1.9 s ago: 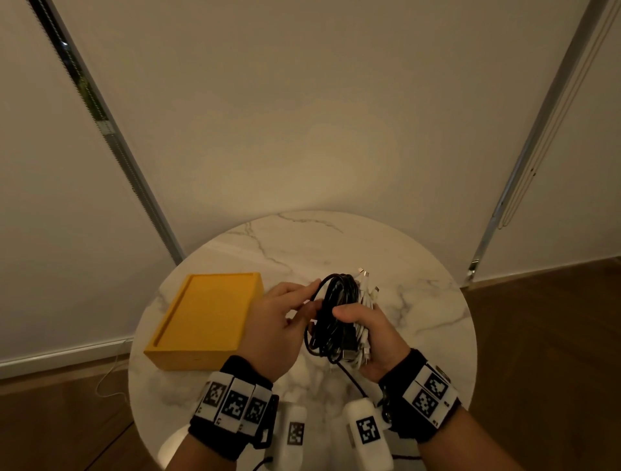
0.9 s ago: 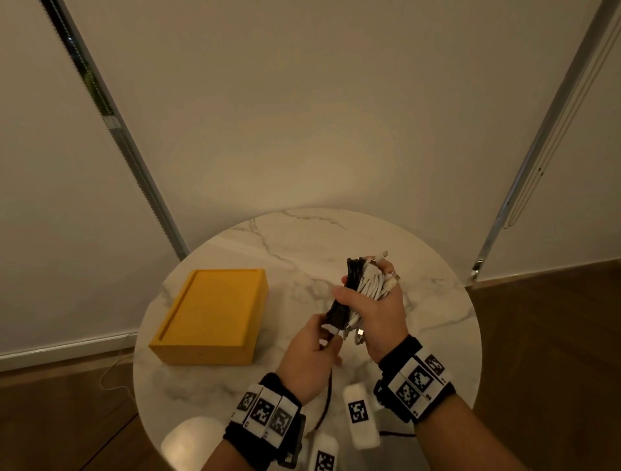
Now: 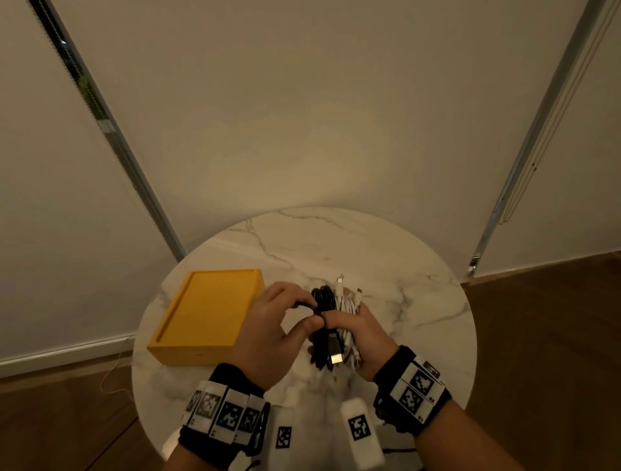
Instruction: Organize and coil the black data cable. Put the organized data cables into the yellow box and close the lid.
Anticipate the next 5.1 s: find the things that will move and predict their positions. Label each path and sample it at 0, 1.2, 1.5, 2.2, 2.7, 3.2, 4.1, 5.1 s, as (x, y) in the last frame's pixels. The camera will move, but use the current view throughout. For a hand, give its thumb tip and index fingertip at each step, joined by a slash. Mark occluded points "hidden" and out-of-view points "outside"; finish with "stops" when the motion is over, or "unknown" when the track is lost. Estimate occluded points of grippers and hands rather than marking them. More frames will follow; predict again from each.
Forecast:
bundle of coiled black and white cables: (335, 325) (329, 326) (331, 325) (322, 337) (311, 360) (310, 362) (324, 342) (323, 347)
yellow box with sliding drawer: (209, 316) (209, 316) (209, 316) (209, 316) (209, 316) (209, 316) (217, 313) (276, 307)
left hand: (318, 318)/(315, 306) (283, 292)/(301, 279) (297, 288)/(307, 284) (300, 310)/(312, 276) (305, 338)/(342, 299) (310, 343)/(334, 320) (193, 314)/(182, 306) (260, 325)/(256, 328)
right hand: (314, 319)/(314, 300) (302, 329)/(313, 295) (306, 328)/(312, 299) (301, 339)/(300, 311) (285, 367)/(280, 336) (284, 353)/(282, 318) (305, 341)/(303, 328) (299, 344)/(304, 319)

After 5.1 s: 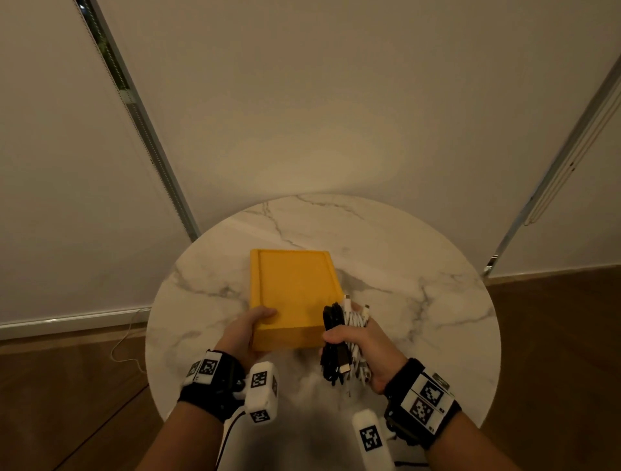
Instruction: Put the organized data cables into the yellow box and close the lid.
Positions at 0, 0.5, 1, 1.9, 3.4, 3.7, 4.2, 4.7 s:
bundle of coiled black and white cables: (345, 343) (363, 344) (358, 350) (354, 354) (309, 337) (309, 348) (310, 389) (317, 389)
yellow box with sliding drawer: (295, 296) (300, 297) (303, 297) (302, 296) (306, 284) (306, 286) (306, 302) (307, 307)
left hand: (278, 313)/(273, 315) (276, 294)/(274, 306) (267, 307)/(250, 307) (265, 321)/(262, 330) (287, 304)/(266, 303) stops
right hand: (321, 337)/(325, 312) (343, 337)/(341, 343) (333, 341)/(337, 335) (326, 356)/(342, 347) (305, 365)/(313, 319) (302, 378)/(311, 328) (306, 429)/(312, 370) (314, 431)/(315, 377)

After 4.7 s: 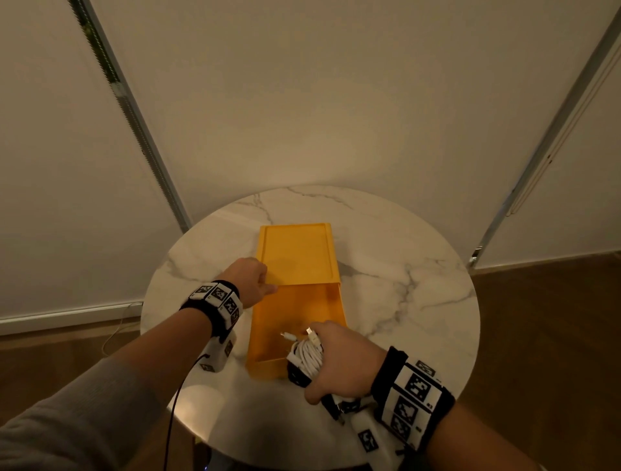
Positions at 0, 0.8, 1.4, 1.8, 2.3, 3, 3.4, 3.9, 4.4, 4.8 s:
bundle of coiled black and white cables: (308, 361) (290, 304) (294, 301) (290, 308) (293, 315) (297, 306) (295, 304) (299, 303) (301, 304) (301, 309)
left hand: (275, 286)/(259, 286) (304, 279)/(310, 285) (291, 282)/(301, 283) (280, 290)/(279, 277) (299, 332)/(291, 296) (288, 313)/(278, 317) (288, 313)/(282, 324) (299, 331)/(310, 321) (293, 324)/(288, 317) (292, 306)/(287, 304)
right hand: (305, 398)/(306, 351) (288, 337)/(281, 242) (300, 335)/(284, 279) (297, 335)/(287, 285) (292, 340)/(290, 290) (298, 331)/(307, 291) (299, 327)/(305, 289) (308, 321)/(304, 281) (309, 325)/(302, 283) (310, 337)/(296, 292)

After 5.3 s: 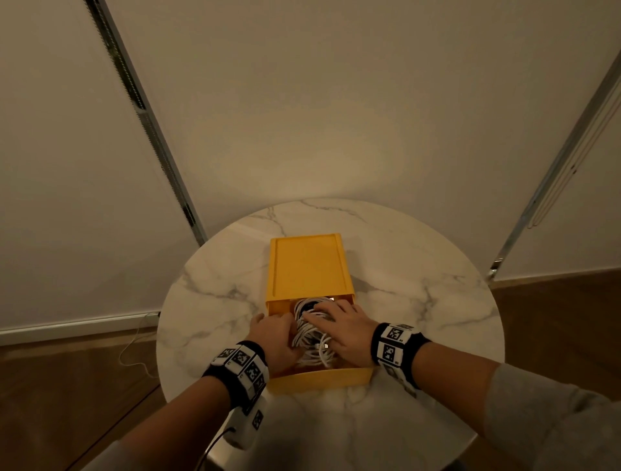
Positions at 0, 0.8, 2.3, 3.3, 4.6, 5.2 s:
left hand: (305, 344)/(295, 330) (304, 322)/(297, 328) (321, 348)/(301, 322) (294, 337)/(306, 325) (322, 345)/(309, 344) (271, 287)/(262, 275)
right hand: (328, 339)/(306, 310) (322, 329)/(318, 301) (313, 324)/(317, 298) (331, 360)/(320, 347) (347, 351)/(329, 329) (336, 382)/(317, 352)

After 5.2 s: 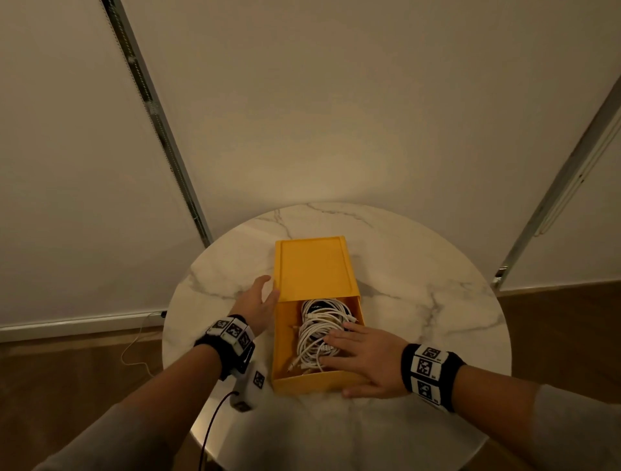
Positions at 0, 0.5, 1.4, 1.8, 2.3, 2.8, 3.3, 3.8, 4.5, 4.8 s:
bundle of coiled black and white cables: (323, 334) (322, 322) (319, 319) (318, 314) (319, 308) (324, 305) (324, 305) (321, 302) (319, 298) (322, 294)
yellow box with sliding drawer: (316, 300) (317, 295) (316, 289) (315, 288) (312, 281) (315, 280) (315, 279) (315, 277) (314, 275) (314, 271)
left hand: (278, 289)/(269, 277) (284, 293)/(277, 290) (283, 289)/(277, 283) (280, 292)/(275, 299) (280, 286)/(278, 294) (316, 316)/(310, 298) (313, 320)/(310, 290) (302, 325)/(304, 292) (298, 318)/(308, 298) (301, 307)/(299, 281)
right hand: (342, 386)/(323, 356) (333, 343)/(328, 337) (333, 340)/(324, 305) (329, 330)/(321, 301) (333, 327)/(322, 297) (340, 321)/(339, 286) (346, 324)/(338, 300) (340, 318)/(337, 297) (337, 315)/(334, 283) (337, 309)/(341, 274)

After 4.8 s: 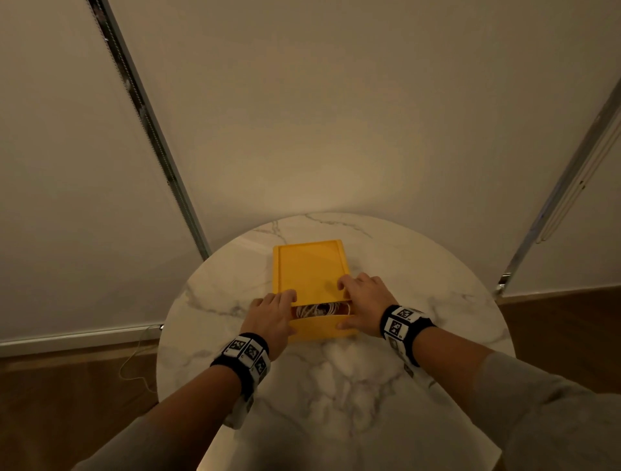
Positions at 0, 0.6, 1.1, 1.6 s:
yellow box with sliding drawer: (311, 286) (314, 286) (318, 302) (319, 306)
left hand: (299, 324)/(296, 297) (279, 303)/(278, 312) (286, 338)/(280, 342) (288, 342)/(279, 341)
right hand: (335, 326)/(339, 289) (341, 314)/(343, 299) (350, 336)/(347, 331) (348, 340)/(349, 337)

